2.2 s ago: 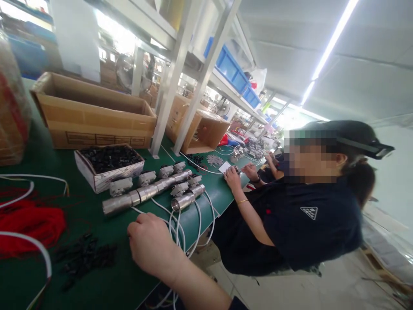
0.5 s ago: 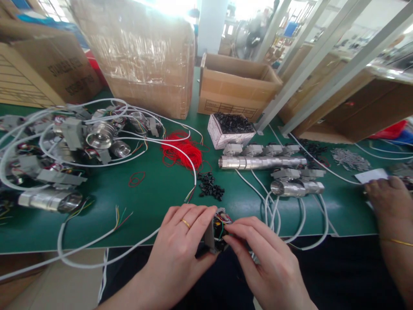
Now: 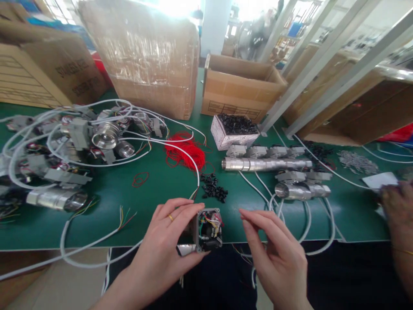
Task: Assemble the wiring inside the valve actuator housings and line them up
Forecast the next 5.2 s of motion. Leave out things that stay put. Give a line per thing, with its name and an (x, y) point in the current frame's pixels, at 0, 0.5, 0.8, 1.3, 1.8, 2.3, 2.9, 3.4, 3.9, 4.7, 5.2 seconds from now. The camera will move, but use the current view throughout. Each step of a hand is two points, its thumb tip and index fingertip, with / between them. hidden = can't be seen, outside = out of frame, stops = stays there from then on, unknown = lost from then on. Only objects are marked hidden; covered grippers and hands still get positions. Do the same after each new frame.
valve actuator with open housing and white cable: (205, 230) (193, 232) (197, 235) (198, 228) (196, 225) (196, 225) (196, 224) (196, 224) (196, 229) (194, 232) (193, 231)
thin red sealing ring: (141, 180) (141, 180) (141, 180) (164, 164) (237, 213) (235, 211) (235, 211) (233, 211) (231, 240) (197, 233) (195, 274)
left hand: (199, 239)/(204, 208) (187, 252)/(196, 211) (196, 259)/(198, 212) (194, 249)/(198, 207) (197, 240)/(198, 205) (201, 240)/(196, 204) (201, 240)/(196, 203) (202, 242)/(197, 203) (185, 210)/(198, 205) (180, 211)/(198, 209) (180, 211)/(197, 208)
right hand: (245, 225)/(236, 216) (207, 192)/(198, 185) (155, 179)/(147, 182) (168, 166)/(164, 170) (240, 211)/(240, 214) (254, 208)/(249, 211) (249, 209)/(247, 212) (242, 206)/(244, 209) (243, 231)/(247, 243) (201, 221)/(200, 227) (207, 251)/(202, 266)

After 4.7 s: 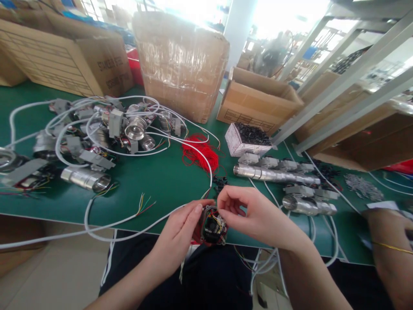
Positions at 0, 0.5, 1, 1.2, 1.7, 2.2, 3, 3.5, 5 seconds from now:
thin red sealing ring: (216, 226) (217, 260) (213, 231) (213, 228) (212, 222) (212, 227) (216, 224) (215, 227) (217, 222)
left hand: (203, 204)/(215, 205) (203, 204)/(214, 204) (204, 205)/(215, 207) (204, 205)/(216, 206) (215, 245)/(218, 206) (206, 220)/(215, 207) (211, 208)/(217, 208) (209, 208)/(217, 211) (209, 214)/(213, 200)
right hand: (222, 214)/(223, 220) (229, 241)/(228, 252) (227, 227)/(229, 231) (225, 219)/(227, 224) (218, 209)/(218, 217) (223, 209)/(221, 216) (232, 213)/(230, 218) (211, 205)/(212, 213) (223, 232)/(223, 216)

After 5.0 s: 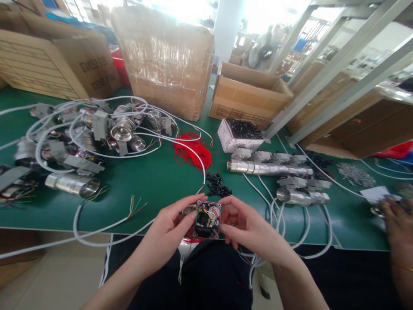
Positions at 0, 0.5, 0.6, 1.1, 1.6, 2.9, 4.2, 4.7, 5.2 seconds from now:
valve actuator with open housing and white cable: (206, 220) (206, 218) (206, 218) (206, 218) (206, 218) (206, 218) (263, 210) (274, 192) (272, 189)
thin red sealing ring: (208, 220) (208, 218) (208, 218) (207, 218) (208, 219) (208, 218) (261, 203) hidden hidden
left hand: (200, 212)/(205, 197) (201, 216)/(205, 195) (201, 215)/(205, 194) (201, 217)/(206, 194) (202, 229)/(203, 195) (208, 236)/(204, 196) (275, 212)/(257, 197) (253, 287)/(260, 282) unknown
right hand: (214, 229)/(215, 213) (226, 230)/(218, 229) (224, 234)/(215, 241) (223, 214)/(225, 222) (217, 228)/(224, 229) (219, 225)/(222, 222) (245, 230)/(275, 215) (264, 195)/(285, 186) (263, 189)/(280, 184)

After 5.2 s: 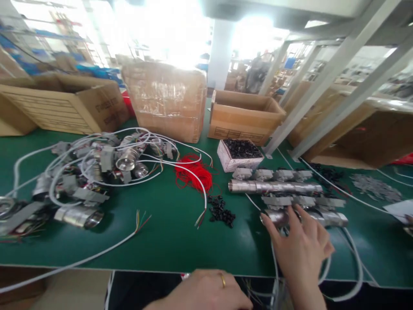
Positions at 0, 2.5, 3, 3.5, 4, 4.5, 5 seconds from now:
valve actuator with open housing and white cable: (123, 162) hidden (205, 259) (208, 259) (207, 266) (207, 266) (205, 270)
right hand: (268, 214)/(286, 207) (221, 251)/(214, 243) (197, 267)/(213, 240) (199, 276)/(205, 238) (204, 287)/(198, 246) (202, 290)/(198, 248) (202, 291)/(200, 247)

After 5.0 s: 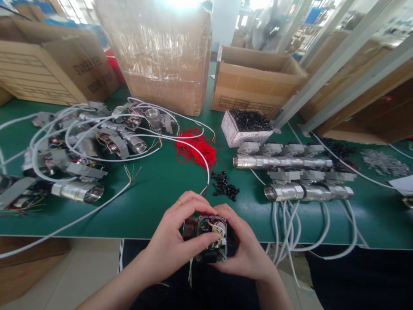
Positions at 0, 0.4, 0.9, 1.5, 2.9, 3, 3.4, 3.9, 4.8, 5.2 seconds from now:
valve actuator with open housing and white cable: (210, 239) (213, 240) (227, 241) (210, 236) (212, 237) (212, 237) (213, 238) (214, 238) (208, 235) (207, 236)
small black plastic clip: hidden hidden hidden hidden hidden hidden hidden hidden (232, 197) (238, 212)
left hand: (218, 230)/(218, 220) (223, 230)/(218, 228) (228, 235)/(229, 255) (194, 224)/(203, 218) (196, 228)/(198, 237) (195, 229)/(196, 242) (195, 228)/(202, 235) (201, 232)/(203, 235) (216, 258)/(213, 215) (215, 259)/(212, 214)
right hand: (208, 255)/(206, 219) (210, 254)/(205, 223) (210, 251)/(207, 223) (205, 253)/(205, 216) (206, 253)/(204, 217) (205, 253)/(204, 217) (207, 256)/(204, 221) (208, 253)/(204, 219) (233, 200)/(230, 198) (242, 215)/(235, 217)

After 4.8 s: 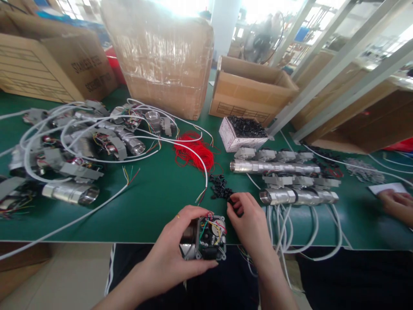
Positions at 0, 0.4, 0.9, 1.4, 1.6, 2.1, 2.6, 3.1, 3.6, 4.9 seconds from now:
valve actuator with open housing and white cable: (208, 238) (207, 239) (200, 242) (200, 242) (201, 242) (198, 242) (197, 243) (208, 243) (209, 240) (211, 243)
small black plastic clip: (229, 201) (237, 215) (200, 237) (198, 240) (200, 240) hidden hidden hidden hidden hidden
thin red sealing ring: hidden hidden hidden hidden hidden hidden hidden hidden (213, 152) (255, 202)
left hand: (215, 260)/(213, 217) (214, 262)/(212, 217) (217, 267)/(211, 221) (219, 269)/(210, 222) (218, 269)/(210, 222) (215, 265)/(210, 224) (215, 265)/(211, 224) (213, 269)/(213, 222) (213, 270)/(213, 221) (208, 233)/(209, 217)
right hand: (230, 203)/(228, 202) (240, 218)/(234, 219) (212, 246)/(196, 256) (206, 248)/(204, 267) (206, 248)/(207, 264) (208, 246)/(204, 258) (207, 241)/(207, 257) (228, 167)/(222, 165) (211, 156)/(214, 156) (254, 201)/(248, 198)

